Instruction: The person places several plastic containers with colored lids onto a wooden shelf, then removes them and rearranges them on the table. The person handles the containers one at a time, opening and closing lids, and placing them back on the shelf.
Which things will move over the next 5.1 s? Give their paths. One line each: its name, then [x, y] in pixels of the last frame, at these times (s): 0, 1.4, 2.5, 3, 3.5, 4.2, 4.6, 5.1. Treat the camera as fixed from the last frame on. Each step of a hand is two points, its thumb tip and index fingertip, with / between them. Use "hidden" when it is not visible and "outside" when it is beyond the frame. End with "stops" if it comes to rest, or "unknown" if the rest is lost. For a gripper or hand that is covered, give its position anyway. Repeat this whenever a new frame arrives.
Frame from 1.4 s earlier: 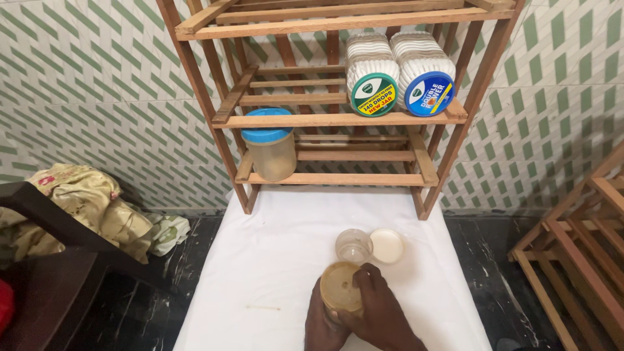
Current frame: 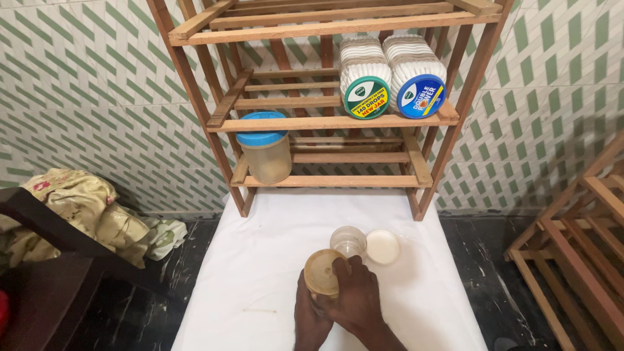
tan plastic jar with tan lid: [326, 276] [321, 164] [313, 156] stops
small clear jar: [348, 244] [348, 244] [348, 244] [352, 252] [354, 273] stops
white lid with green label: [381, 247] [381, 247] [381, 247] [387, 249] [363, 254] [355, 251] stops
left hand: [339, 294]/[314, 263] [331, 185]/[298, 154] [339, 232]/[307, 206] [368, 269]/[336, 235] [378, 282]/[352, 246] [376, 272]/[352, 240] [377, 270]/[351, 237] [370, 263]/[353, 240]
right hand: [320, 296]/[336, 260] [328, 187]/[342, 160] [363, 215]/[368, 195] [384, 271]/[392, 230] [359, 277]/[355, 235] [355, 273]/[346, 234] [366, 273]/[341, 241] [355, 276]/[345, 230]

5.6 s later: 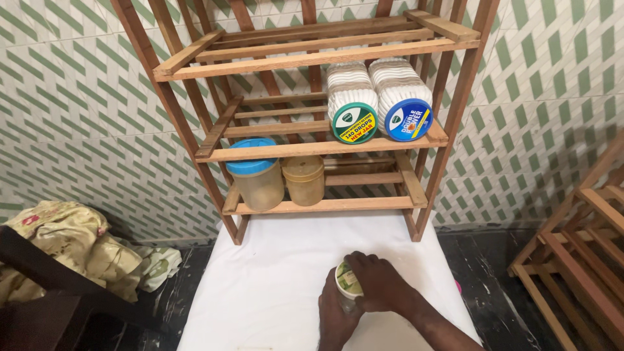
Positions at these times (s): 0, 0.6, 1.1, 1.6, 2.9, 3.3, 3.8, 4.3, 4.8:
small clear jar: [348, 300] [349, 298] [349, 298] [349, 298] [356, 287] [359, 201] [353, 183] stops
white lid with green label: [351, 279] [352, 275] [353, 277] [353, 278] [357, 266] [360, 181] [352, 165] stops
left hand: [366, 296]/[347, 268] [368, 296]/[348, 268] [371, 298]/[348, 268] [368, 295]/[349, 269] [366, 290]/[336, 257] [361, 206]/[336, 179] [355, 190]/[330, 170] [358, 191]/[330, 172] [356, 221]/[331, 195]
right hand: [353, 302]/[348, 255] [350, 301]/[356, 256] [352, 301]/[361, 254] [350, 306]/[356, 256] [360, 294]/[371, 246] [357, 211]/[375, 171] [352, 190]/[368, 163] [356, 193]/[369, 166] [355, 204]/[372, 174]

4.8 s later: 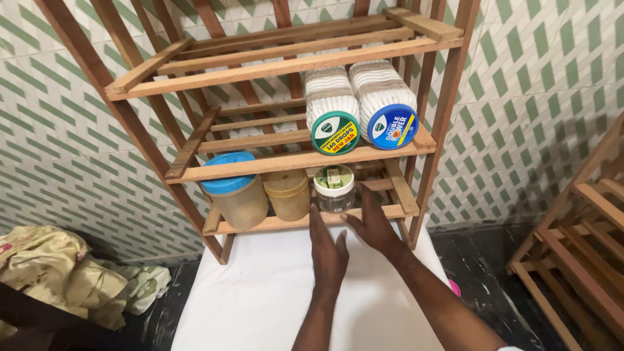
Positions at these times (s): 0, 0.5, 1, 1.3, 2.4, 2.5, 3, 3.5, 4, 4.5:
ribbed Vicks jar with green lid: [331, 112] [331, 112] [331, 112] [331, 111] [301, 240] [302, 267] [329, 304] [335, 303] [334, 308] [341, 305]
left hand: [345, 235]/[316, 209] [373, 325]/[358, 303] [344, 188]/[320, 152] [339, 154]/[307, 116] [310, 295]/[290, 245] [313, 313]/[289, 267] [354, 340]/[311, 284] [363, 345]/[329, 282] [361, 347]/[326, 281] [363, 349]/[332, 281]
right hand: [343, 217]/[359, 183] [367, 325]/[372, 289] [372, 188]/[383, 147] [352, 168]/[367, 124] [306, 295]/[334, 207] [303, 313]/[328, 231] [321, 339]/[339, 276] [331, 328]/[338, 275] [341, 346]/[328, 281] [345, 348]/[330, 273]

